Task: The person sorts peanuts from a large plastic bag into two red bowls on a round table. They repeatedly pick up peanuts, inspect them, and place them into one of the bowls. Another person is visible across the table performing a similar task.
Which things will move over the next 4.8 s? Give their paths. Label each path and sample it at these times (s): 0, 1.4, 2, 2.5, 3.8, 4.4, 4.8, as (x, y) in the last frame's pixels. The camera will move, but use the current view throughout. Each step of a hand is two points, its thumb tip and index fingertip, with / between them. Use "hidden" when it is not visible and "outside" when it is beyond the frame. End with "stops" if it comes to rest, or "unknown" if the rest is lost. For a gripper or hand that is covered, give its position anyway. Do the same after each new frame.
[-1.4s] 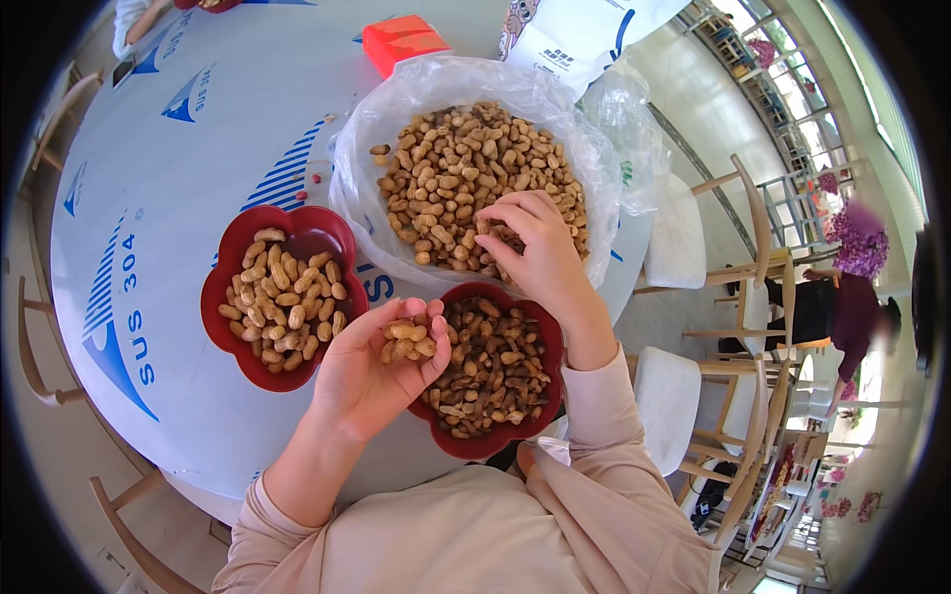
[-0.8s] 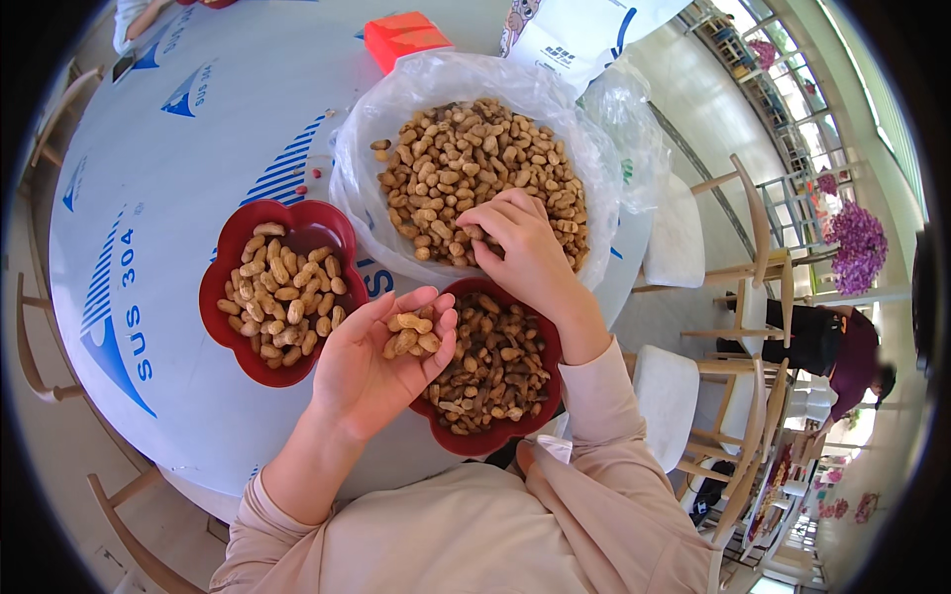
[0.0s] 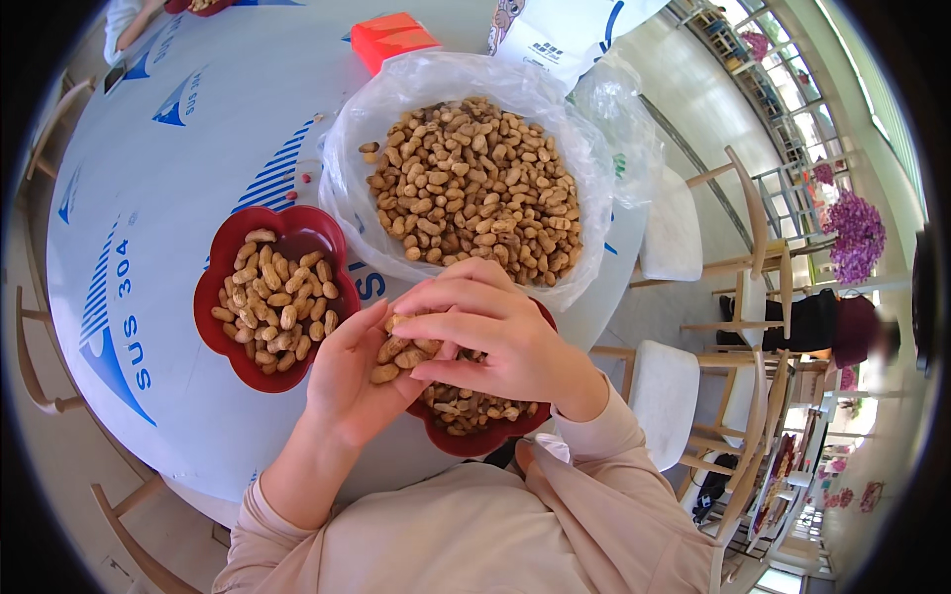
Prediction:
handful of peanuts: (401, 355) (390, 338) (394, 336) (385, 327) (390, 336) (233, 273) hidden
left hand: (373, 303)/(427, 284) (365, 295)/(411, 277) (369, 298)/(406, 283) (355, 292)/(395, 262) (366, 300)/(407, 267) (174, 248)/(219, 206) (206, 252)/(272, 205)
right hand: (424, 354)/(405, 329) (552, 51)/(550, 50) (451, 231)/(444, 214) (434, 217)/(430, 206) (440, 355)/(434, 332) (567, 323)/(547, 310) (536, 334)/(520, 319)

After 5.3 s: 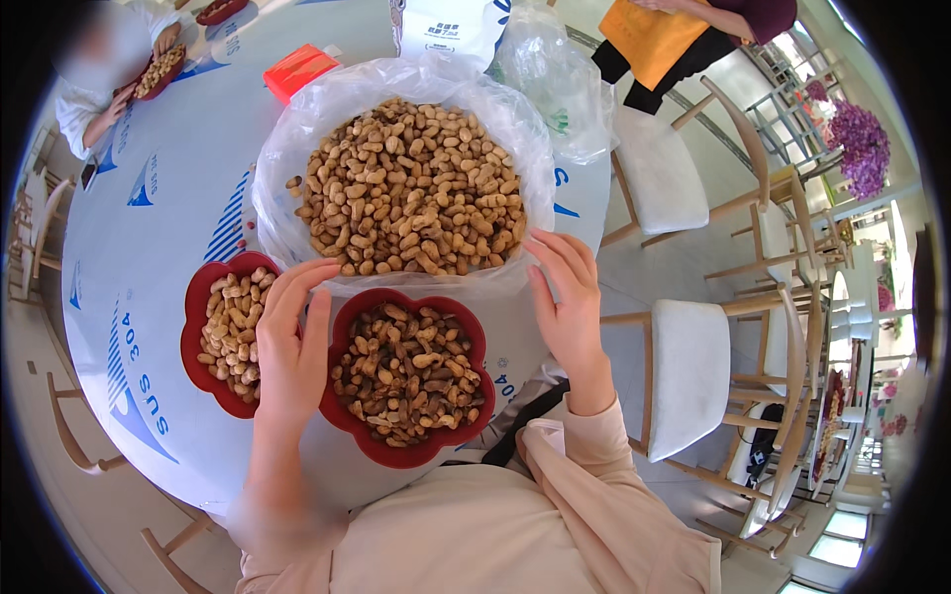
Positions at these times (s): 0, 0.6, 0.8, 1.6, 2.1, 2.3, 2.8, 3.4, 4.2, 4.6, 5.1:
handful of peanuts: hidden hidden hidden hidden hidden (400, 268) (335, 354) (349, 340) stops
left hand: (320, 291)/(332, 266) (356, 309)/(349, 283) (353, 306)/(346, 280) (313, 326)/(328, 309) (291, 318)/(342, 304) (301, 317)/(360, 298) (319, 320)/(365, 303) (318, 320)/(368, 294) (311, 315)/(357, 292) (305, 313)/(356, 289) (311, 319)/(360, 293)
right hand: (530, 268)/(529, 252) (521, 273)/(524, 261) (491, 263)/(487, 237) (482, 187)/(475, 156) (440, 225)/(446, 199) (400, 287)/(400, 246) (441, 204)/(437, 196) (389, 291)/(377, 270) (443, 185)/(431, 190) (413, 184)/(405, 183) (377, 269)/(368, 249)

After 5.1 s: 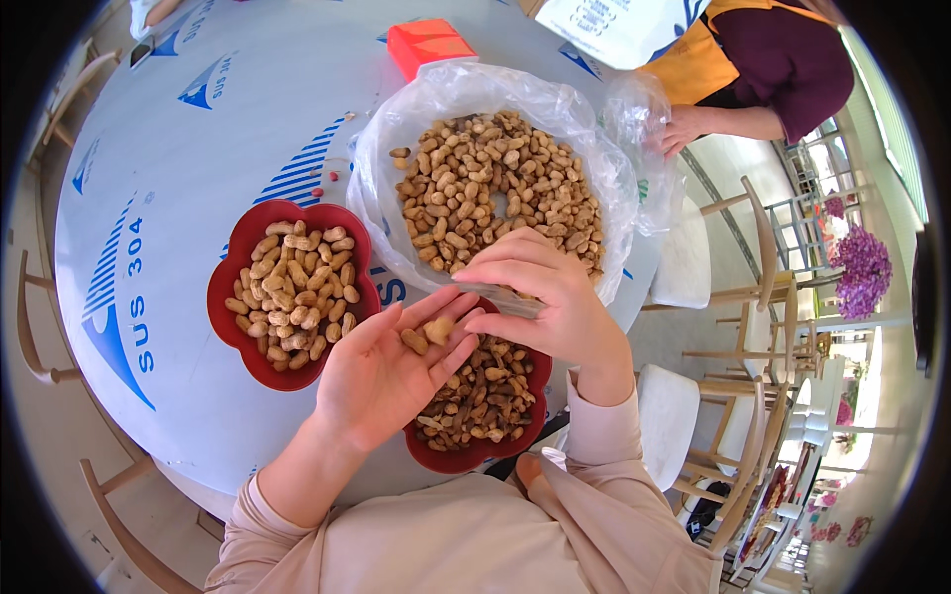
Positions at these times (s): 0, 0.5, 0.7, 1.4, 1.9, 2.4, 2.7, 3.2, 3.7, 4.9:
handful of peanuts: (425, 336) (411, 338) (410, 338) (408, 338) (403, 334) (408, 336) (403, 328) (403, 327) (394, 328) hidden
left hand: (395, 301)/(453, 290) (394, 300)/(447, 288) (394, 301)/(446, 286) (392, 300)/(438, 285) (383, 294)/(436, 273) (379, 295)/(430, 268) (379, 295)/(426, 267) (379, 294)/(425, 264) (365, 293)/(405, 266) (261, 242)/(275, 207)
right hand: (487, 275)/(490, 254) (519, 211)/(519, 200) (510, 213)/(515, 203) (505, 230)/(505, 221) (466, 192)/(456, 181) (469, 270)/(460, 249) (503, 198)/(501, 190) (462, 257)/(466, 236) (557, 156)/(553, 143) (428, 229)/(415, 213)

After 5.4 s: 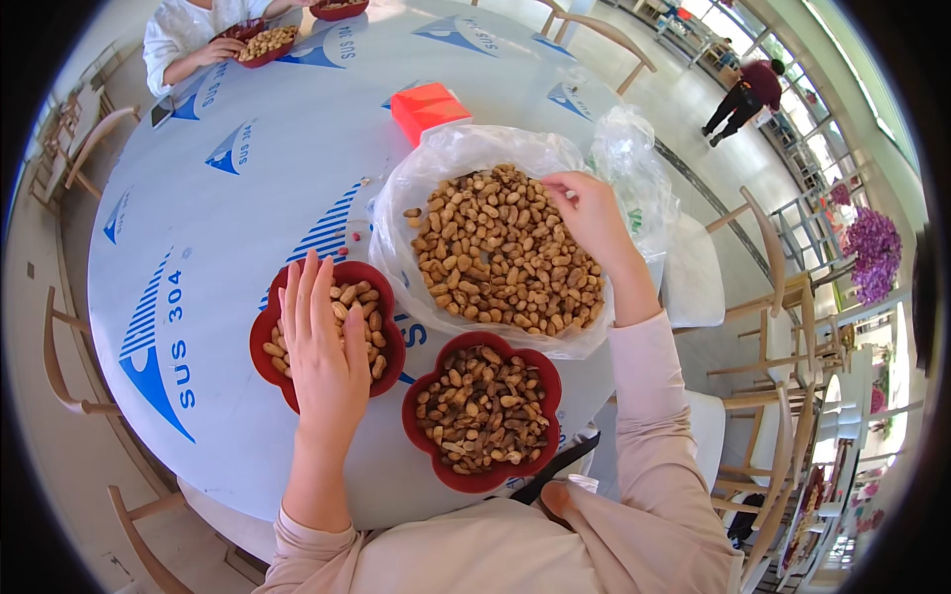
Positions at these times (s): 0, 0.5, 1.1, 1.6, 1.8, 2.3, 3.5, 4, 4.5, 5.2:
handful of peanuts: hidden (483, 218) (418, 347) (415, 348) (409, 347) (395, 351) (394, 354) (405, 342) (394, 339) (391, 335)
left hand: (352, 309)/(330, 264) (372, 314)/(420, 293) (390, 325)/(431, 312) (386, 327)/(425, 315) (379, 325)/(416, 312) (371, 324)/(394, 296) (388, 332)/(418, 296) (382, 324)/(414, 302) (372, 322)/(400, 304) (364, 320)/(399, 292)
right hand: (551, 191)/(543, 181) (488, 228)/(489, 218) (447, 243)/(441, 202) (526, 300)/(508, 294) (546, 264)/(537, 257) (488, 262)/(481, 253) (449, 208)/(458, 197) (468, 231)/(465, 224) (487, 257)/(490, 250) (480, 274)/(478, 263)

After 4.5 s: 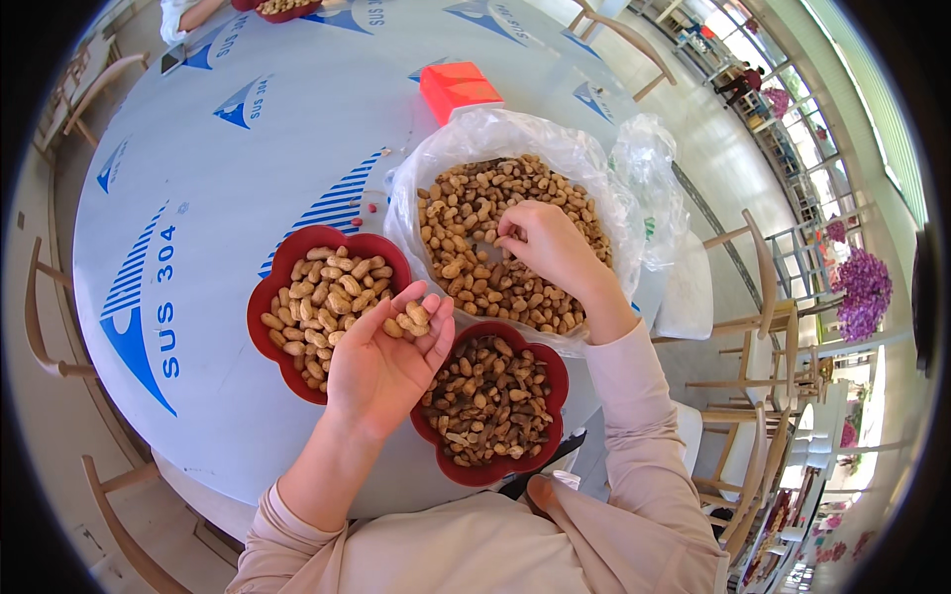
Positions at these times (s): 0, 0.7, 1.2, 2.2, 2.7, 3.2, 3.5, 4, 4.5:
handful of peanuts: (407, 321) (403, 316) (405, 318) (389, 313) (402, 316) (394, 316) (391, 317) (394, 317) (399, 318)
left hand: (384, 300)/(418, 285) (376, 298)/(416, 272) (377, 298)/(413, 271) (367, 293)/(399, 260) (379, 294)/(413, 264) (365, 293)/(398, 261) stops
right hand: (503, 246)/(507, 239) (494, 262)/(492, 251) (460, 234)/(460, 217) (471, 261)/(467, 250) (482, 280)/(483, 262) (487, 286)/(476, 270) (497, 260)/(487, 245) (475, 268)/(478, 258) (491, 265)/(487, 256)

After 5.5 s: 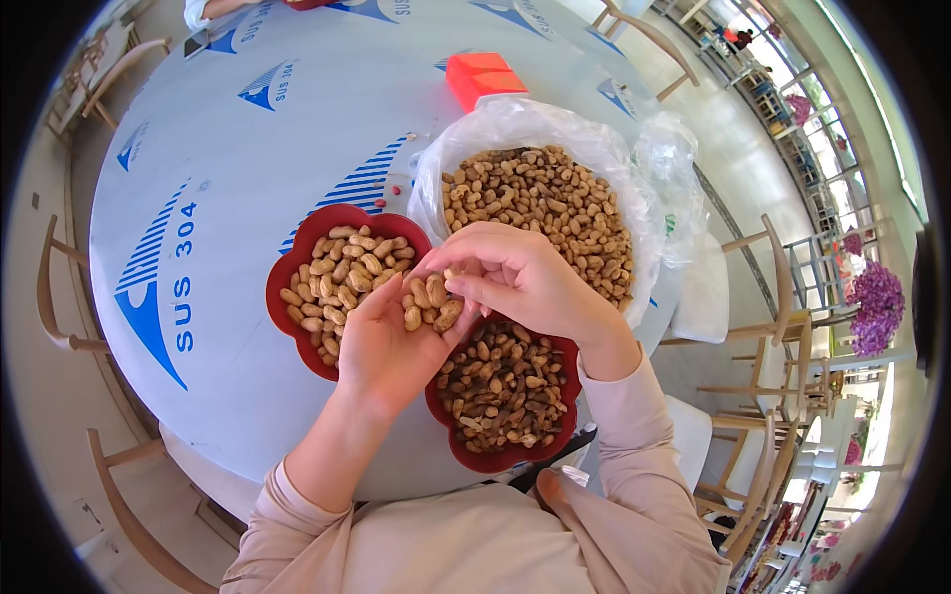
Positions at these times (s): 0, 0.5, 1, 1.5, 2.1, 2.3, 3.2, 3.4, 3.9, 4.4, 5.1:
handful of peanuts: (429, 303) (305, 254) hidden hidden hidden hidden hidden hidden hidden hidden hidden
large plastic bag of peanuts: (535, 220) (535, 220) (535, 220) (542, 220) (541, 216) (540, 214) (558, 221) (559, 220) (571, 224) (552, 221) (562, 230)
left hand: (396, 277)/(437, 253) (268, 237)/(306, 205) (263, 226)/(313, 197) (498, 261)/(512, 241) (594, 303)/(612, 277) (573, 275)/(591, 257) (551, 219)/(562, 214) (566, 255)/(573, 252) (498, 197)/(509, 192) (507, 246)/(511, 238) (504, 248)/(506, 234)
right hand: (452, 275)/(432, 263) (552, 265)/(534, 255) (598, 300)/(584, 286) (622, 313)/(624, 301) (602, 309)/(629, 288) (603, 320)/(621, 287) (621, 314)/(634, 302) (618, 313)/(627, 305) (620, 312)/(627, 307) (579, 260)/(579, 253) (631, 294)/(635, 285)

